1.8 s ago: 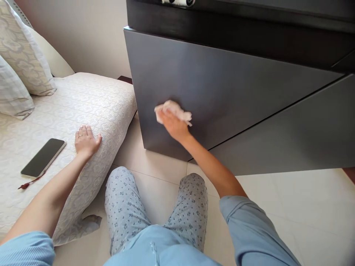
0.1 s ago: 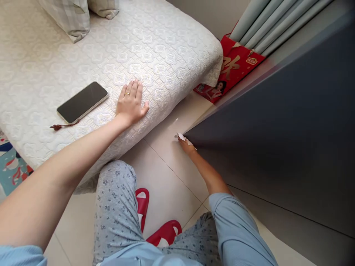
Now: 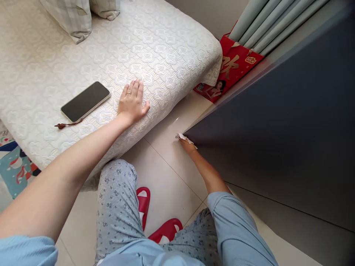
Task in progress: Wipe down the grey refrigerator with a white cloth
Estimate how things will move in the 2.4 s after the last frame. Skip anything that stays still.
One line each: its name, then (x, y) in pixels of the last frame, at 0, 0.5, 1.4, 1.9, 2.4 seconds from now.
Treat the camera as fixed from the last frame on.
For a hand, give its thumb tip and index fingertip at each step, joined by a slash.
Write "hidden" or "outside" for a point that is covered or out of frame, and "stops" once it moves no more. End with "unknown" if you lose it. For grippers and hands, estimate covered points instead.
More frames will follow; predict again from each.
white cloth: (184, 139) (196, 143) (232, 157) (205, 148) (235, 168)

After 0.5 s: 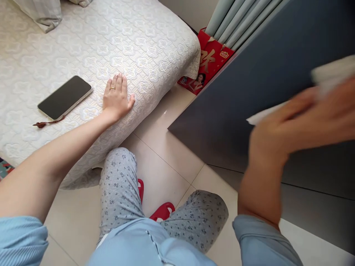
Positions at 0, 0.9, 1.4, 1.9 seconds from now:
white cloth: (182, 134) (212, 143) (190, 137) (215, 153)

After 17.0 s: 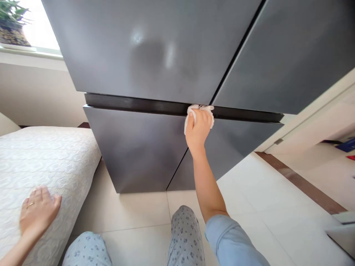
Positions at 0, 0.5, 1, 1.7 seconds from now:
white cloth: (198, 114) (145, 118) (178, 126) (108, 111)
right hand: (193, 114)/(187, 114) (116, 99)/(118, 111) (183, 115)/(178, 117) (98, 108)/(96, 104)

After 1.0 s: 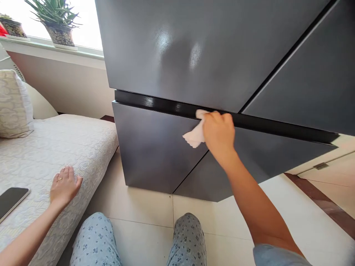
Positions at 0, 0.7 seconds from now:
white cloth: (198, 130) (131, 107)
right hand: (205, 120)/(199, 121) (124, 104)/(122, 100)

